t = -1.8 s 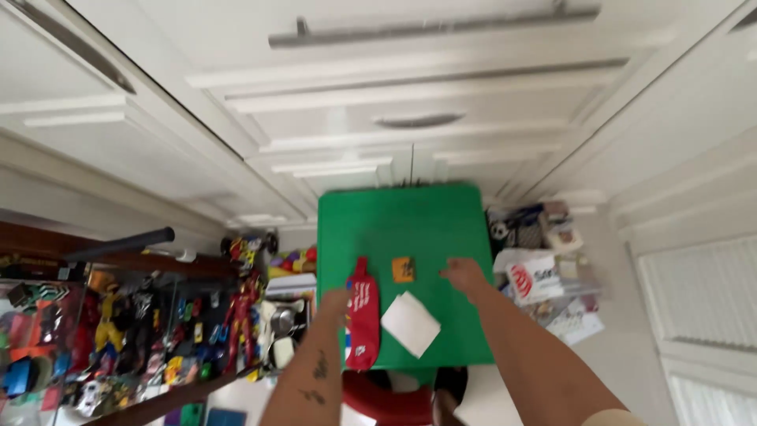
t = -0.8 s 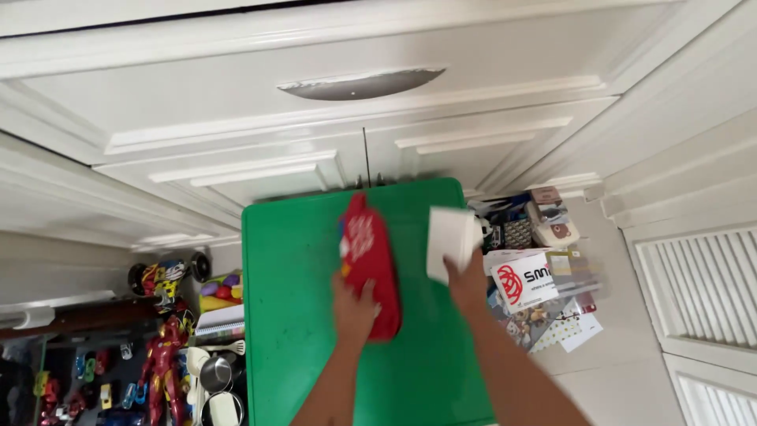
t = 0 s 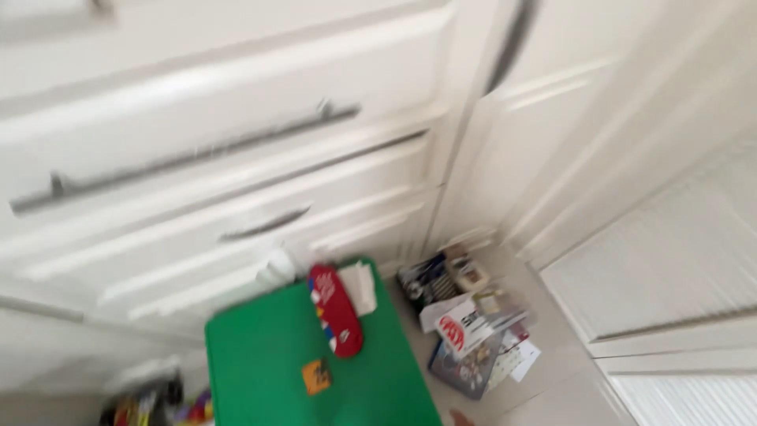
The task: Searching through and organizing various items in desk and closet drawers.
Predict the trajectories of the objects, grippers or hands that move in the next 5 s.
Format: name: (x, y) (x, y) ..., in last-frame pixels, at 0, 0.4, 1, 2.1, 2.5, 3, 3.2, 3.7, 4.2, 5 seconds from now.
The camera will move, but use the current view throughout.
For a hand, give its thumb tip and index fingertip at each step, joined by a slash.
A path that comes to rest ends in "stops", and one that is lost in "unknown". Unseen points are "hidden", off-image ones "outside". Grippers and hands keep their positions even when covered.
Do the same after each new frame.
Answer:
white louvered closet door: (662, 243) (662, 243) (662, 243) (662, 99) (589, 120) (689, 144) outside stops
white louvered closet door: (686, 385) (686, 385) (686, 385) outside hidden hidden hidden hidden hidden hidden

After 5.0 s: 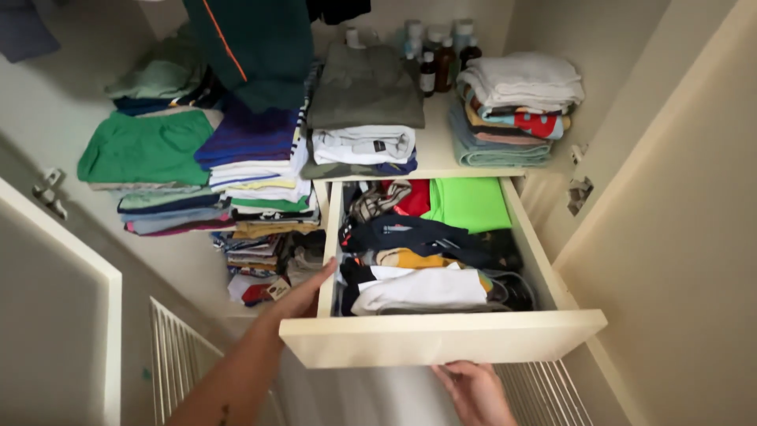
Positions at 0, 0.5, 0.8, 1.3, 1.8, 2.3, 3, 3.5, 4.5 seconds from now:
cream wooden drawer: (435, 272) (448, 283) (449, 280) (408, 350) stops
neon green folded cloth: (468, 204) (468, 204) (468, 204) (468, 204) (468, 204) (468, 204) (468, 204) (429, 291) (443, 310)
red Santa hat: (410, 196) (410, 196) (410, 196) (410, 196) (410, 196) (410, 196) (410, 196) (410, 196) (372, 263)
bundle of white socks and belts: (416, 289) (416, 289) (416, 289) (416, 289) (433, 318) (411, 258) (385, 379) stops
left hand: (329, 266)/(347, 281) (354, 287)/(364, 294) (359, 284)/(366, 292) (419, 293)/(430, 280) (408, 339)/(441, 307) (400, 286)/(419, 245) (427, 348)/(406, 336) (406, 325)/(389, 302) (404, 314)/(394, 284)
right hand: (456, 363)/(458, 344) (581, 349)/(551, 344) (612, 325)/(578, 320) (598, 324)/(594, 307) (523, 289)/(514, 266) (517, 283)/(509, 273) (472, 316)/(464, 292) (456, 340)/(440, 307) (437, 334)/(442, 280)

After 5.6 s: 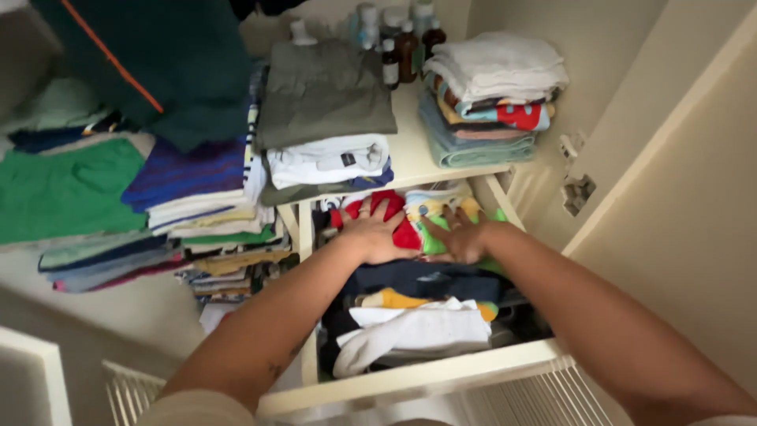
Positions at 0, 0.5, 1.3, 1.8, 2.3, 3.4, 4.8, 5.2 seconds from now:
cream wooden drawer: (420, 293) (420, 293) (367, 291) (341, 284) (274, 303) outside outside outside
neon green folded cloth: (464, 240) (441, 259) stops
left hand: (418, 255)/(403, 208) (384, 226)/(385, 204) (245, 328)/(257, 321) (192, 371)/(214, 348) outside/(108, 400) outside outside outside
right hand: (426, 257)/(422, 209) (460, 235)/(445, 182) (495, 271)/(488, 279) (490, 286)/(481, 288) (433, 274)/(418, 257) (167, 338)/(119, 310) outside outside

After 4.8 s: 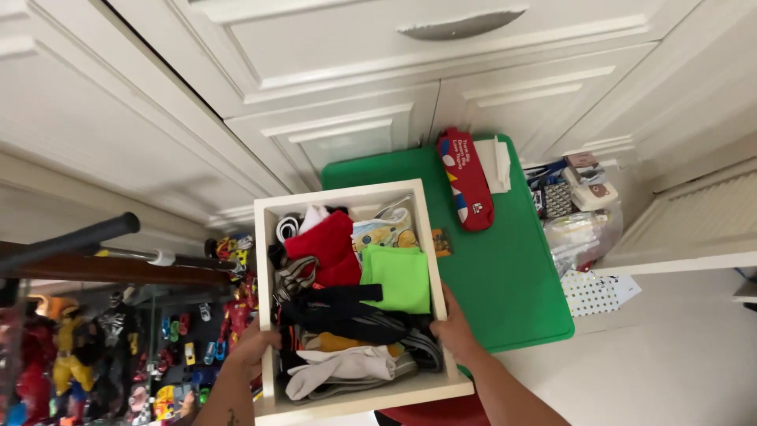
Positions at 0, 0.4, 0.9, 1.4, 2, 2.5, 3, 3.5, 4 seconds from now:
cream wooden drawer: (352, 302) (354, 305) (338, 319) stops
colorful hand-drawn cloth bag: (382, 232) (382, 232) (382, 232) (373, 256) (350, 292) (340, 289) (571, 274) (505, 221) (505, 221)
neon green folded cloth: (396, 278) (396, 278) (378, 299) (379, 326) (381, 320) (384, 314) (384, 314) (384, 314) (363, 312)
brown striped belt: (296, 275) (296, 275) (297, 293) (284, 304) stops
left hand: (280, 346)/(283, 318) (287, 344)/(287, 312) (301, 289)/(279, 279) (366, 254)/(352, 246) (283, 249)/(316, 225) (288, 278)/(317, 265) (401, 316)/(398, 306) (327, 365)/(327, 358) (330, 355)/(330, 345)
right hand: (435, 330)/(438, 280) (426, 310)/(440, 264) (390, 306)/(382, 269) (383, 339)/(372, 315) (402, 274)/(422, 240) (500, 274)/(476, 255) (572, 260)/(559, 259) (541, 281)/(545, 266) (390, 323)/(406, 301)

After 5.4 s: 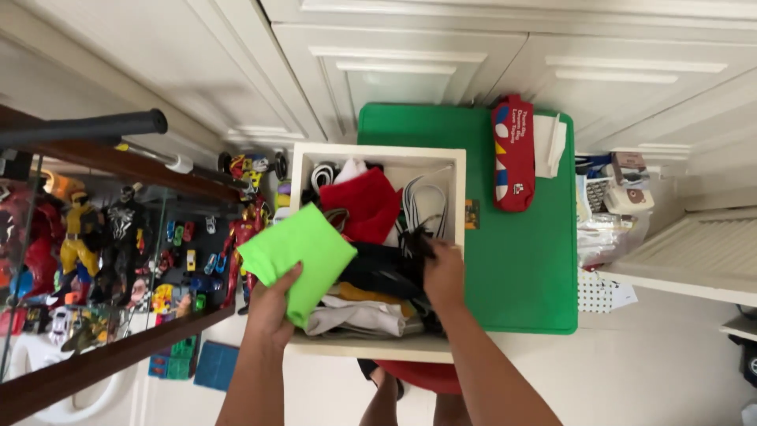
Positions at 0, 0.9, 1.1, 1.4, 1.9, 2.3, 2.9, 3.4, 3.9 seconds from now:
neon green folded cloth: (297, 258) (310, 246) (305, 248) (295, 252) (364, 268) (509, 303) (467, 266) stops
small black cloth item: (415, 244) (543, 216) (538, 218) (528, 221) stops
red Santa hat: (362, 204) (362, 204) (362, 204) (362, 204) (362, 204) (364, 209) (377, 230) (503, 301) (513, 292)
bundle of dark striped belts: (384, 272) (384, 272) (384, 272) (384, 272) (384, 272) (384, 272) (384, 272) (384, 272) (319, 307)
left hand: (300, 265)/(297, 253) (310, 255)/(305, 242) (310, 262)/(299, 246) (297, 271)/(284, 252) (349, 281)/(335, 266) (362, 220)/(327, 181) (371, 237)/(353, 227) (374, 315)/(364, 302) (290, 285)/(286, 264)
right hand: (432, 255)/(434, 235) (549, 210)/(557, 203) (517, 207)/(527, 194) (400, 258)/(408, 225) (388, 267)/(384, 261) (523, 289)/(520, 279) (439, 308)/(440, 228) (526, 312)/(538, 273) (363, 323)/(368, 276)

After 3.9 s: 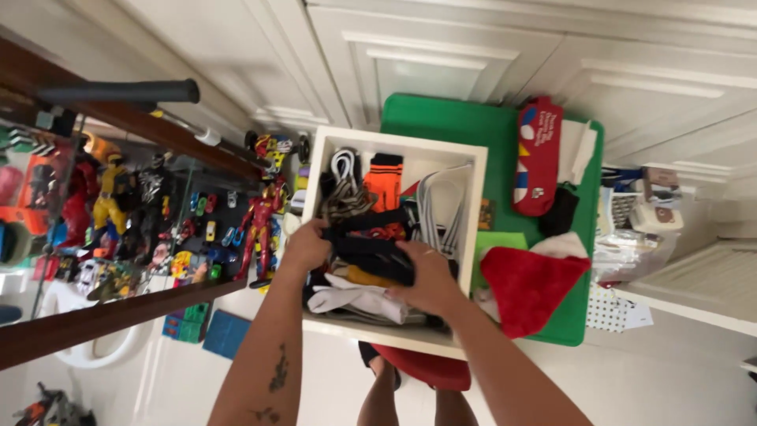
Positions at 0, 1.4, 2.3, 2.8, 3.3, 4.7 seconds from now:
bundle of white socks and belts: (357, 301) (367, 284) (281, 206) (365, 266) (570, 273) (501, 220)
bundle of dark striped belts: (373, 251) (408, 211) (431, 214) (521, 220) hidden hidden
neon green cloth with blue socks: hidden hidden (359, 289) (359, 289) (359, 289) (467, 252)
left hand: (326, 243)/(323, 223) (365, 303)/(394, 250) (262, 207)/(262, 186) (313, 243)/(327, 228) (543, 249)/(548, 235) (453, 296)/(430, 257)
right hand: (395, 283)/(404, 240) (440, 242)/(434, 205) (435, 279)/(405, 236) (521, 240)/(534, 223) (586, 306)/(593, 288) (479, 255)/(492, 235)

